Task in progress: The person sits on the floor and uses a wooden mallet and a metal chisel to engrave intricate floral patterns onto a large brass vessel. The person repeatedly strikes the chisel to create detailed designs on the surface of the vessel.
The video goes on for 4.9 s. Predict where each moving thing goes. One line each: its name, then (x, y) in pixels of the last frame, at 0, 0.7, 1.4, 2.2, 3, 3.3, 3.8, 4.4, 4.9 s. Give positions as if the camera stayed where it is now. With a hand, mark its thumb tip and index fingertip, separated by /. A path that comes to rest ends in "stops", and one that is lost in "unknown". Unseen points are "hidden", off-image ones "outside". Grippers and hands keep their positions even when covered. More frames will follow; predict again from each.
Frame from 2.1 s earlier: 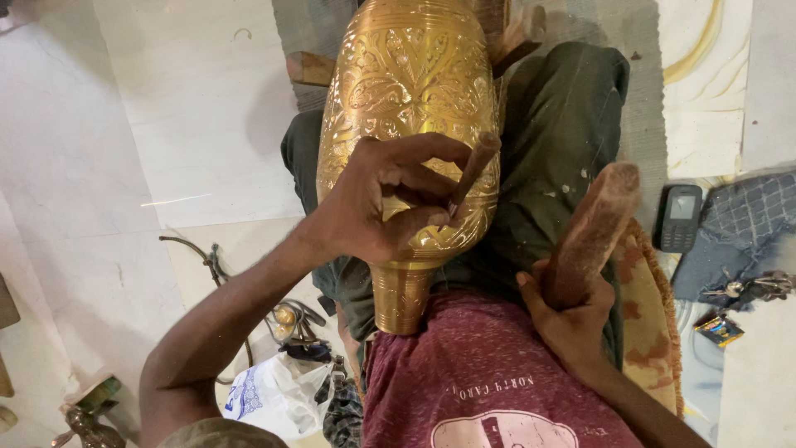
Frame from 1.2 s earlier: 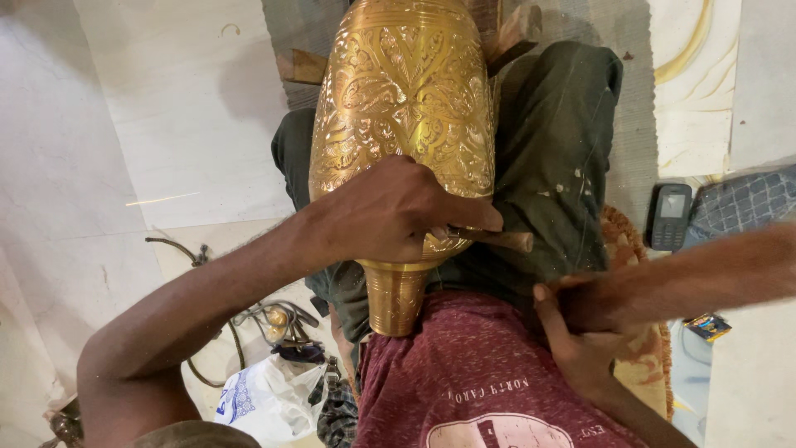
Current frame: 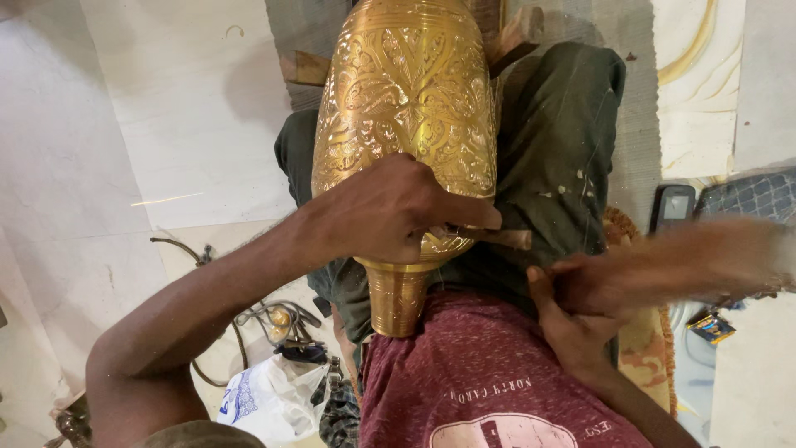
wooden mallet: (672, 268) (571, 235) (636, 241) (679, 252) (648, 254) (559, 230) (645, 246) (619, 255) (646, 254)
left hand: (437, 219)/(490, 225) (443, 221)/(494, 227) (453, 222)/(495, 221) (441, 227)/(493, 220) (434, 215)/(486, 221) (446, 217)/(491, 217) (420, 222)/(491, 216) (436, 226)/(494, 216) (424, 223)/(489, 212)
right hand: (543, 271)/(560, 263) (529, 280)/(545, 262) (543, 268)/(551, 262) (542, 269)/(560, 259) (543, 262)/(556, 252) (533, 276)/(548, 263) (542, 265)/(554, 257) stops

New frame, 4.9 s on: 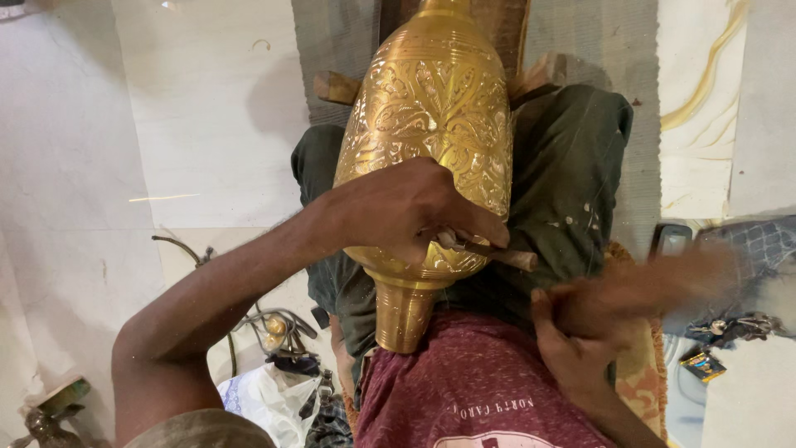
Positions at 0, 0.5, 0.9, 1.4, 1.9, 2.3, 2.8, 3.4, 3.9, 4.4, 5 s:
wooden mallet: (647, 290) (575, 266) (555, 264) (669, 314) (573, 284) (583, 234) (585, 234) (529, 261) (671, 267) (544, 260) (546, 256)
metal chisel: (495, 253) (494, 255) (487, 252) (488, 255) (489, 201) (491, 229) (492, 261) (497, 259) (501, 256) hidden hidden
left hand: (440, 243)/(506, 237) (448, 238)/(508, 240) (461, 232)/(519, 245) (439, 238)/(504, 239) (469, 228)/(505, 189) (448, 248)/(491, 211) (453, 258)/(496, 246) (442, 264)/(498, 244) (452, 265)/(505, 239) (453, 259)/(496, 247) (459, 259)/(500, 248)
right hand: (545, 294)/(554, 292) (529, 298)/(546, 288) (533, 305)/(553, 293) (551, 290)/(564, 289) (510, 314)/(523, 305) (530, 310)/(548, 288) (558, 315)/(584, 299) (548, 337)/(575, 311) (566, 309)/(582, 308) (557, 326)/(579, 304) (558, 321)/(578, 296)

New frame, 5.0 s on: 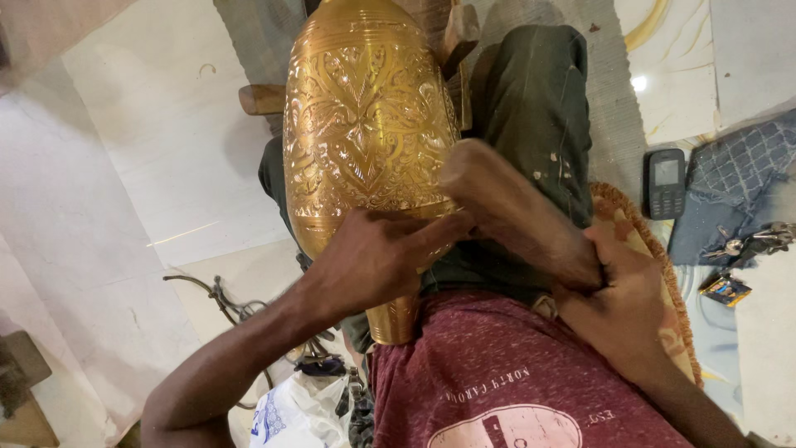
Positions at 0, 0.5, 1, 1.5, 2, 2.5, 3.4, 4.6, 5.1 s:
wooden mallet: (522, 217) (609, 205) (556, 214) (535, 214) (573, 201) (592, 197) (624, 184) (589, 178) (571, 191)
metal chisel: hidden (474, 231) (473, 230) (469, 228) (467, 222) (463, 217) (463, 217) (463, 227) (466, 228)
left hand: (430, 241)/(466, 222) (429, 237)/(473, 220) (426, 237)/(467, 221) (440, 240)/(472, 214) (434, 243)/(465, 212) (402, 249)/(459, 203) (400, 245)/(461, 211) (400, 240)/(461, 212) (407, 242)/(466, 206)
right hand: (547, 280)/(562, 250) (544, 266)/(555, 259) (555, 269)/(566, 241) (565, 283)/(563, 241) (564, 259)/(574, 240) (566, 241)/(585, 244) (586, 251)/(594, 240) (545, 264)/(560, 249) (537, 271)/(550, 256)

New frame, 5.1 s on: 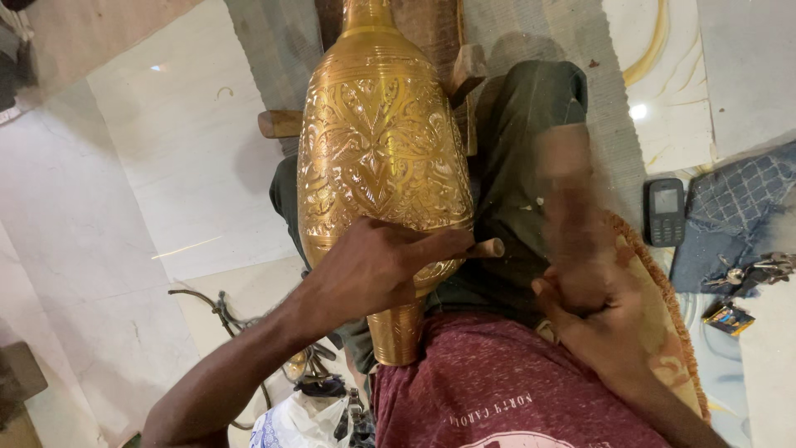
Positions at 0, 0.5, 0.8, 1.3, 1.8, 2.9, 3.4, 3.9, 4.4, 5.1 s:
wooden mallet: (573, 218) (526, 231) (605, 235) (530, 236) (539, 238) (531, 256) (517, 253) (527, 261) (607, 269) (527, 252)
left hand: (412, 264)/(470, 231) (420, 253)/(473, 240) (434, 258)/(474, 243) (454, 263)/(477, 249) (418, 252)/(474, 246) (408, 254)/(473, 256) (401, 257)/(483, 259) (428, 258)/(478, 264) (407, 252)/(491, 253) (412, 246)/(481, 254)
right hand: (540, 296)/(553, 281) (539, 292)/(550, 283) (533, 291)/(545, 280) (529, 285)/(540, 278) (522, 291)/(537, 287) (520, 281)/(540, 276) (512, 286)/(520, 276) (513, 281)/(532, 280) (518, 274)/(538, 272) (508, 279)/(527, 275)

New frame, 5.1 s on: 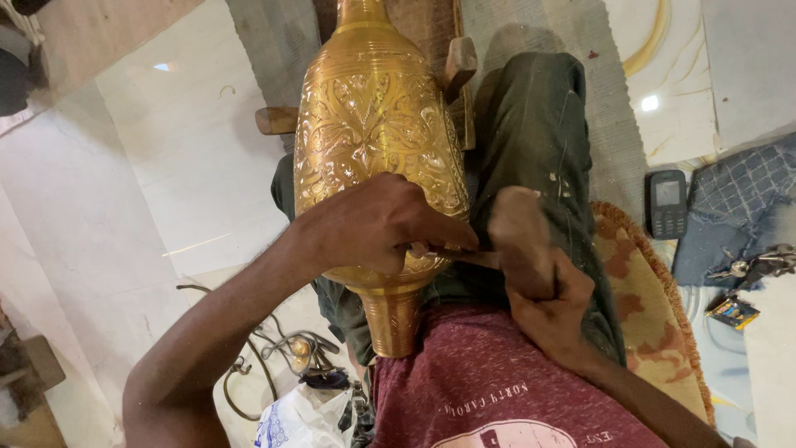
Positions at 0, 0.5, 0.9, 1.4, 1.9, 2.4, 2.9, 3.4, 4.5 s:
wooden mallet: (522, 244) (587, 264) (659, 265) (537, 256) (511, 247) (536, 219) (637, 247) (505, 234) (545, 227)
metal chisel: (464, 256) (462, 255) (469, 255) (466, 257) (449, 250) (460, 230) (462, 250) (447, 246) (457, 246)
left hand: (405, 238)/(473, 246) (391, 248)/(467, 245) (404, 235)/(474, 240) (397, 241)/(469, 242) (408, 232)/(464, 244) (397, 227)/(463, 217) (391, 243)/(465, 240) (411, 252)/(464, 241) (393, 240)/(464, 233)
right hand: (504, 271)/(522, 267) (509, 268)/(529, 269) (519, 268)/(537, 266) (509, 258)/(523, 265) (500, 269)/(520, 267) (495, 274)/(512, 258) (519, 285)/(536, 279) (510, 277)/(524, 273) (518, 278)/(531, 270)

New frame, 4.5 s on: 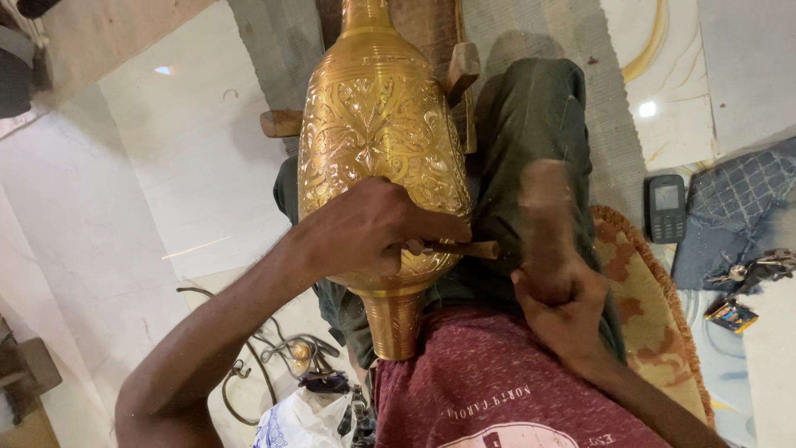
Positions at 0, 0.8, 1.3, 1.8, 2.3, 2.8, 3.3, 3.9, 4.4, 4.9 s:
wooden mallet: (546, 231) (670, 256) (509, 232) (536, 232) (555, 236) (595, 248) (533, 234) (554, 231) (527, 190) (408, 172)
metal chisel: (460, 249) (459, 243) (441, 243) (459, 244) (457, 247) (456, 244) (451, 244) (460, 244) (349, 222) (355, 240)
left hand: (396, 243)/(467, 236) (398, 242)/(459, 234) (415, 230)/(464, 233) (395, 243)/(461, 231) (407, 241)/(466, 231) (410, 245)/(457, 228) (430, 234)/(474, 235) (431, 231)/(472, 229) (376, 240)/(363, 224) (380, 251)/(358, 239)
right hand: (519, 281)/(532, 274) (522, 275)/(536, 267) (527, 277)/(539, 270) (520, 279)/(530, 271) (525, 272)/(534, 267) (526, 274)/(542, 264) (524, 278)/(537, 262) (534, 279)/(548, 268) (517, 273)/(530, 242) (481, 241)/(470, 194)

